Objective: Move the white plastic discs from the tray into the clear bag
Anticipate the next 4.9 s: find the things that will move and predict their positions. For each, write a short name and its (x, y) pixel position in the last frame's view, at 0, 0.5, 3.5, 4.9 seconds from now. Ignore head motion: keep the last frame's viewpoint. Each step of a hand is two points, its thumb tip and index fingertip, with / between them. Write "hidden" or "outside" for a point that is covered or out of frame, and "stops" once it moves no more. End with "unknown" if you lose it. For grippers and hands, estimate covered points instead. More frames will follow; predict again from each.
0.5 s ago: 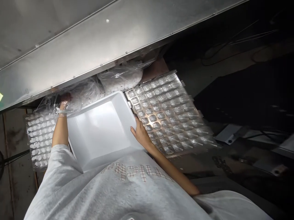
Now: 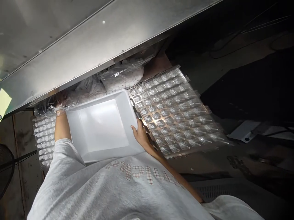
white plastic tray: (104, 127) (104, 123) (112, 211) (125, 147)
right hand: (132, 126)/(135, 119) (130, 120)/(133, 112) outside/(111, 207) (166, 160)/(156, 130)

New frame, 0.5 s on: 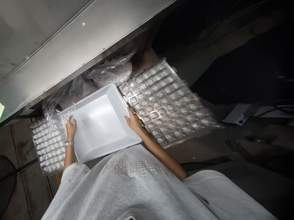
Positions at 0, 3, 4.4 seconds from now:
white plastic tray: (101, 122) (107, 199) (123, 143)
right hand: (125, 116)/(128, 108) (132, 216)/(103, 193) (160, 148)/(148, 122)

